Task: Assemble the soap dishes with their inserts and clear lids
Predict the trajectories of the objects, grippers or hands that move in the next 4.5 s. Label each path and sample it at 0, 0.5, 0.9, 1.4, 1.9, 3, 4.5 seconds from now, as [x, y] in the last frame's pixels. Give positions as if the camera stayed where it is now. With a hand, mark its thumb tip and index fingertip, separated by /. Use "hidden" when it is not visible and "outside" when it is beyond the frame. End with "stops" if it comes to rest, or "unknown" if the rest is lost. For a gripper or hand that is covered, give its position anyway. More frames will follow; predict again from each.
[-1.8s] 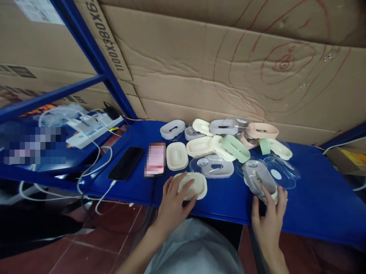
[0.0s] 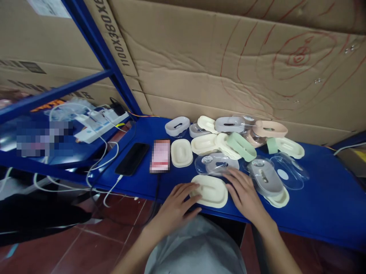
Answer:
cream soap dish base: [210, 191] [207, 198] [207, 199] hidden hidden hidden hidden
gray slotted soap dish insert: [222, 164] [213, 179] [211, 185] [207, 186] stops
clear lid with sticker: [208, 163] [208, 163] [208, 163] [208, 163] [208, 163] [221, 171] [207, 183]
left hand: [200, 208]/[203, 198] [196, 203]/[199, 183] [198, 200]/[200, 191] [198, 201]/[199, 195] [198, 202]/[200, 198] [197, 199]/[199, 185] [196, 198]/[197, 179]
right hand: [228, 187]/[222, 175] [224, 195]/[219, 187] [219, 206]/[209, 196] [218, 206]/[208, 195] [246, 185]/[244, 171] [227, 186]/[227, 169] [214, 202]/[211, 184]

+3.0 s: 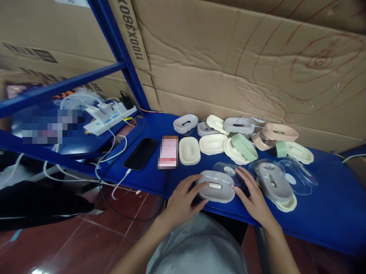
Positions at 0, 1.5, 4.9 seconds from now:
clear lid with sticker: [229, 172] [215, 182] hidden
cream soap dish base: [189, 151] [189, 151] [202, 170]
left hand: [204, 198]/[207, 184] [204, 197]/[206, 178] [211, 192]/[216, 183]
right hand: [235, 187]/[235, 170] [222, 202]/[220, 184] unknown

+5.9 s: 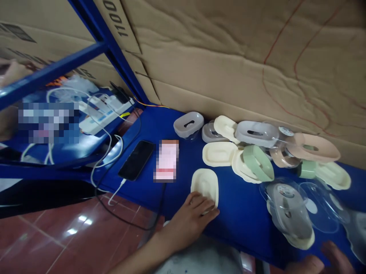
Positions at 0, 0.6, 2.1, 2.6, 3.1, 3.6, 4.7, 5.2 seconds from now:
left hand: [208, 214]/[220, 212] [136, 103]/[118, 95] [114, 87]/[106, 85] [118, 85]/[108, 86] [110, 82]/[98, 81] [172, 149]/[176, 140] [170, 139]/[175, 142] [180, 162]/[182, 143]

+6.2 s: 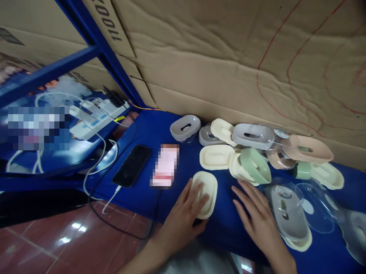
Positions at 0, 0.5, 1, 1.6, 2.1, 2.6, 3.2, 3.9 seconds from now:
cream soap dish base: [204, 194] [213, 198] [216, 195] [215, 183] hidden hidden hidden hidden
green slotted soap dish insert: [255, 165] [255, 165] [256, 164] [215, 197] [216, 189] [214, 192] [216, 198] [211, 196]
clear lid with sticker: [281, 195] [281, 195] [281, 195] [281, 195] [281, 195] [281, 195] [252, 200] [211, 193]
gray slotted soap dish insert: [288, 213] [288, 213] [288, 213] [288, 213] [288, 213] [288, 213] [262, 218] [258, 210]
left hand: [200, 215]/[211, 196] [195, 211]/[208, 208] [207, 208]/[209, 206] [200, 214]/[211, 205] [203, 205]/[212, 196] [203, 208]/[210, 195] [208, 212]/[210, 192] [199, 211]/[203, 190]
right hand: [237, 203]/[231, 188] [233, 200]/[225, 185] [244, 182]/[246, 170] [219, 221]/[206, 212] [225, 212]/[207, 202] [259, 217]/[263, 192] [247, 215]/[254, 209] [243, 218]/[234, 205]

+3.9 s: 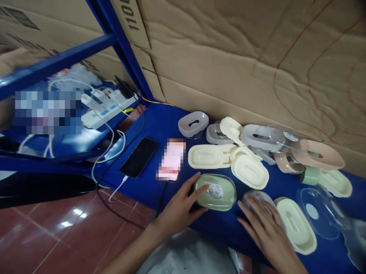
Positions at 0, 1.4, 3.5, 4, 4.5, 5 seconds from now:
green slotted soap dish insert: [215, 193] [213, 196] hidden outside stops
clear lid with sticker: [216, 190] [215, 195] hidden hidden hidden outside
gray slotted soap dish insert: [262, 211] [273, 212] [273, 212] [277, 214] [232, 206] [228, 193]
cream soap dish base: [296, 225] [296, 225] [296, 225] [296, 225] [305, 221] [248, 191]
left hand: [202, 207]/[209, 186] [203, 210]/[209, 187] [234, 237]/[250, 224] [252, 231]/[264, 218] [228, 222]/[228, 217] [217, 209]/[222, 204]
right hand: [246, 217]/[239, 204] [217, 213]/[209, 204] unknown

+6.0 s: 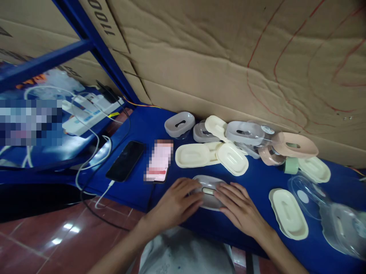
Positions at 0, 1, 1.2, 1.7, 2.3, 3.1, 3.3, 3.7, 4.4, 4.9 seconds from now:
gray slotted soap dish insert: [209, 192] [211, 195] [214, 196] [197, 180] [199, 175] [203, 182] [204, 182] [205, 181] [209, 189] [334, 262]
cream soap dish base: [193, 156] [214, 171] [221, 175] [215, 177] [234, 188] [248, 192] stops
clear lid with sticker: [262, 132] [262, 132] [262, 132] [262, 132] [262, 132] [249, 140] [210, 177] [206, 178] [210, 186] [342, 262]
left hand: [200, 200]/[206, 195] [201, 183]/[208, 180] [210, 204]/[214, 188] [192, 191]/[200, 179] [189, 187]/[196, 182] [193, 196]/[198, 186] [195, 193]/[195, 177] [194, 193]/[198, 177] [198, 198]/[199, 184] [232, 218]/[237, 202]
right hand: [223, 205]/[213, 193] [230, 188]/[226, 177] [236, 186]/[229, 181] [231, 192]/[222, 185] [242, 214]/[236, 201] [251, 161]/[252, 146] [222, 193]/[214, 184] [216, 198]/[203, 189] [215, 201]/[211, 181] [303, 254]/outside

